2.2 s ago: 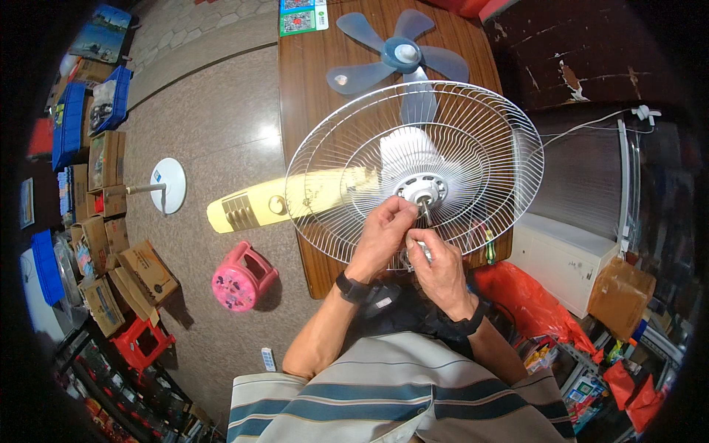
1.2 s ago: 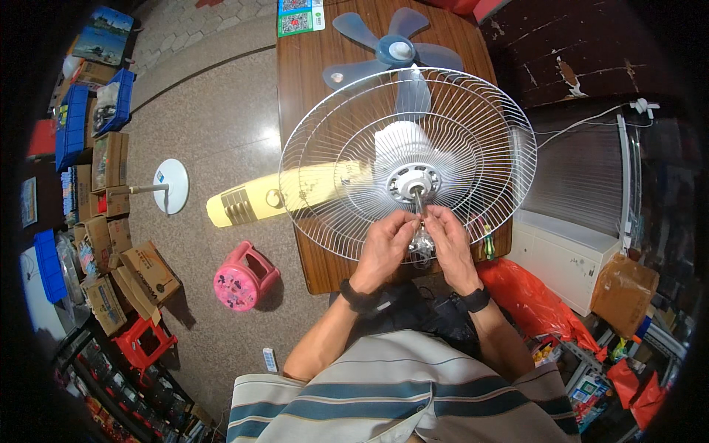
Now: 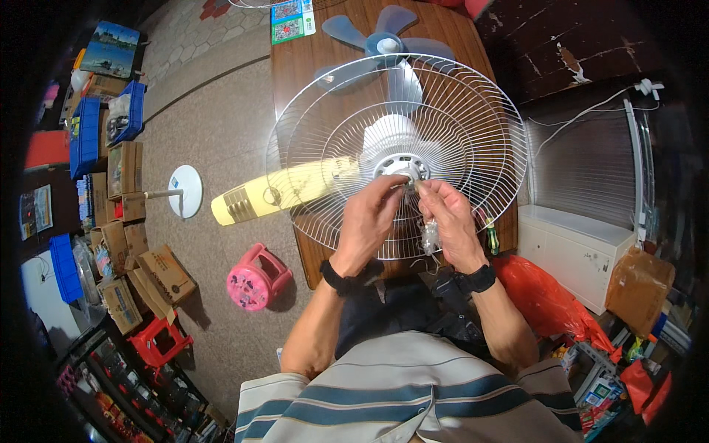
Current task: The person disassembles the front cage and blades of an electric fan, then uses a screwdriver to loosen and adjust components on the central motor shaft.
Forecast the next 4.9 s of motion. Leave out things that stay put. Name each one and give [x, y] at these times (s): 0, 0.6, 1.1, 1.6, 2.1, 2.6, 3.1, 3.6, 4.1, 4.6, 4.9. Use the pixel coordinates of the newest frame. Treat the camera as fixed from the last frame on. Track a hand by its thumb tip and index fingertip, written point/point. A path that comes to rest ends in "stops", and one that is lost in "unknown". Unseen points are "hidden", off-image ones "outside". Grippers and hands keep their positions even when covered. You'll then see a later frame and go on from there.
crumpled clear plastic film: [430, 236] [421, 232] [418, 248] [417, 241] [413, 241] [402, 211] [411, 203] [415, 204] [401, 212] [402, 206] [407, 210]
left hand: [395, 192]/[398, 181] [390, 185]/[385, 182] [389, 204]/[386, 199] [387, 208]/[387, 202] [389, 209]/[386, 202] [393, 214]/[393, 203] [391, 209]/[388, 202] [390, 209]/[388, 203] [387, 209]/[385, 204] [384, 198]/[383, 193] [389, 214]/[390, 207]
right hand: [418, 187]/[411, 191] [410, 191]/[405, 197] [414, 210]/[410, 209] [410, 198]/[407, 203] [427, 198]/[417, 210] [412, 194]/[408, 201] [428, 192]/[424, 201] [431, 194]/[428, 203] [406, 210]/[401, 215] [409, 213]/[402, 220] [409, 217]/[404, 222]

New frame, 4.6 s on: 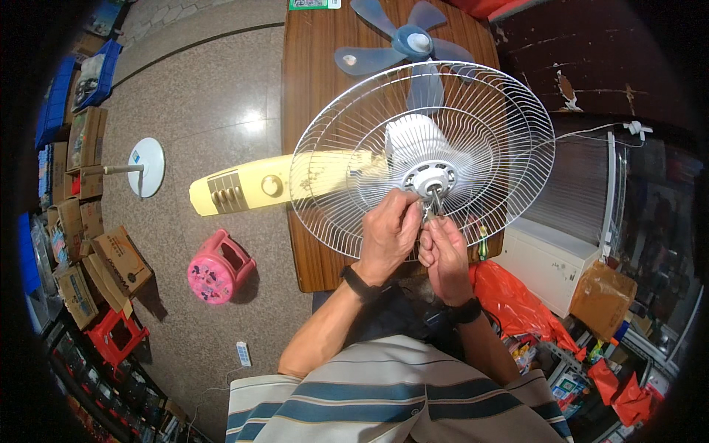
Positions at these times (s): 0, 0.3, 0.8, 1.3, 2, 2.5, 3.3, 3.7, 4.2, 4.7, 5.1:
crumpled clear plastic film: [428, 215] [429, 218] [438, 228] [448, 231] [447, 240] [448, 238] [443, 250] [432, 256] [428, 247] stops
left hand: [412, 205]/[411, 200] [410, 221]/[411, 214] [425, 217]/[424, 217] [438, 229]/[439, 227] [428, 230]/[429, 228] [428, 198]/[430, 187] [424, 218]/[420, 214] [428, 196]/[432, 214] [417, 198]/[414, 204] [425, 202]/[430, 210] [424, 203]/[427, 213]
right hand: [431, 222]/[422, 228] [428, 225]/[422, 230] [439, 228]/[432, 229] [451, 194]/[438, 195] [449, 182]/[436, 191] [443, 191]/[437, 199] [449, 211]/[444, 218] [444, 216]/[438, 221] [450, 215]/[443, 217] stops

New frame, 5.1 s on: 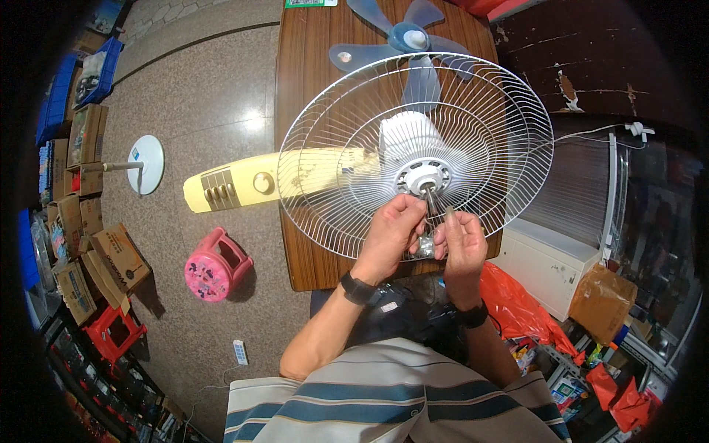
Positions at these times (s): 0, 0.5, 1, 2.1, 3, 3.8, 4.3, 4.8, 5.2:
crumpled clear plastic film: [424, 246] [434, 250] [441, 248] [427, 235] [430, 233] [425, 222] [413, 237] [406, 238] [400, 236]
left hand: [417, 202]/[420, 212] [429, 207]/[429, 214] [435, 215]/[440, 218] [408, 214]/[413, 207] [426, 201]/[424, 218] [422, 206]/[418, 222] [412, 189]/[414, 200] [406, 186]/[406, 191] [402, 193]/[403, 198]
right hand: [445, 217]/[440, 218] [454, 211]/[440, 215] [435, 205]/[425, 204] [449, 199]/[434, 194] [437, 201]/[425, 211] [426, 190]/[415, 194] [416, 243]/[413, 219] [413, 260]/[409, 231] [436, 231]/[429, 214]

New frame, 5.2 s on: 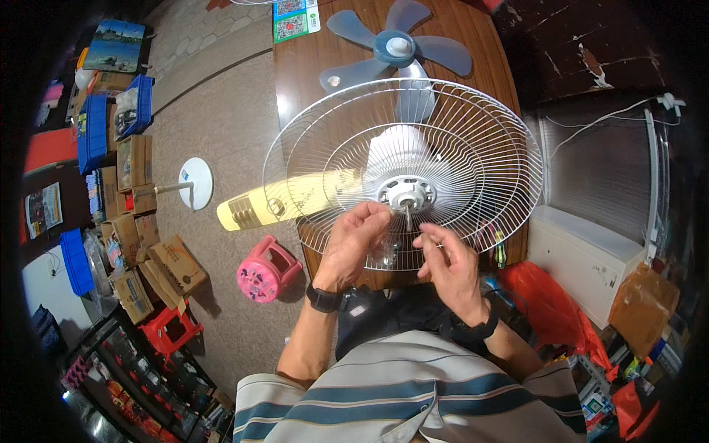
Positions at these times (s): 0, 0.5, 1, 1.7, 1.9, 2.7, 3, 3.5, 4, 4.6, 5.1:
crumpled clear plastic film: [383, 250] [388, 255] [383, 254] [386, 266] [385, 268] [383, 278] [381, 276] [380, 276] [386, 270] [394, 253] hidden
left hand: [383, 210]/[386, 214] [388, 224]/[393, 226] [384, 222]/[388, 222] [381, 224]/[387, 230] [384, 227]/[389, 231] [379, 225]/[383, 228] [378, 228]/[381, 231] [379, 227]/[381, 228] [376, 227]/[381, 227] [341, 246]/[348, 236] [422, 309]/[407, 320]
right hand: [421, 245]/[418, 226] [413, 204]/[419, 200] [421, 229]/[416, 224] [420, 232]/[413, 232] [418, 233]/[412, 232] [421, 230]/[413, 223] [437, 222]/[425, 233] [413, 208]/[406, 208] [418, 215]/[412, 215] [466, 255]/[450, 247] [525, 341]/[513, 328]

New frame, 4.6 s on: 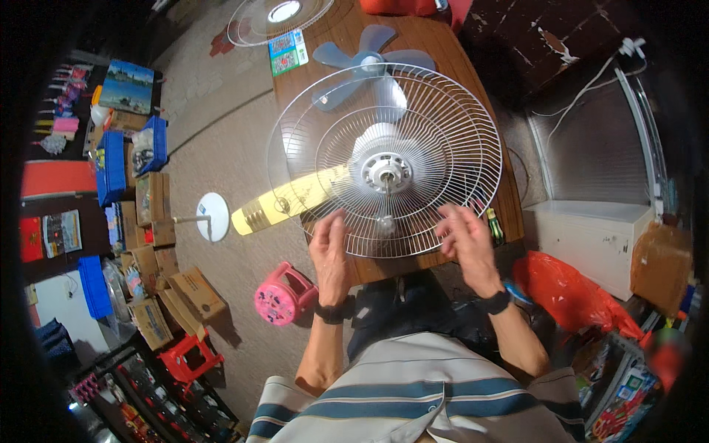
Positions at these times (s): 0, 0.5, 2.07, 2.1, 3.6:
small cutting tool: hidden hidden [635, 360] [635, 357] [594, 339]
left hand: [335, 220]/[342, 215] [414, 270]/[403, 286] [565, 327]/[559, 324] [563, 326]/[557, 324] [589, 349]/[586, 346]
right hand: [447, 212]/[434, 212] [532, 297]/[518, 289] [635, 344]/[636, 343] [635, 343]/[636, 342] [576, 367]/[583, 360]

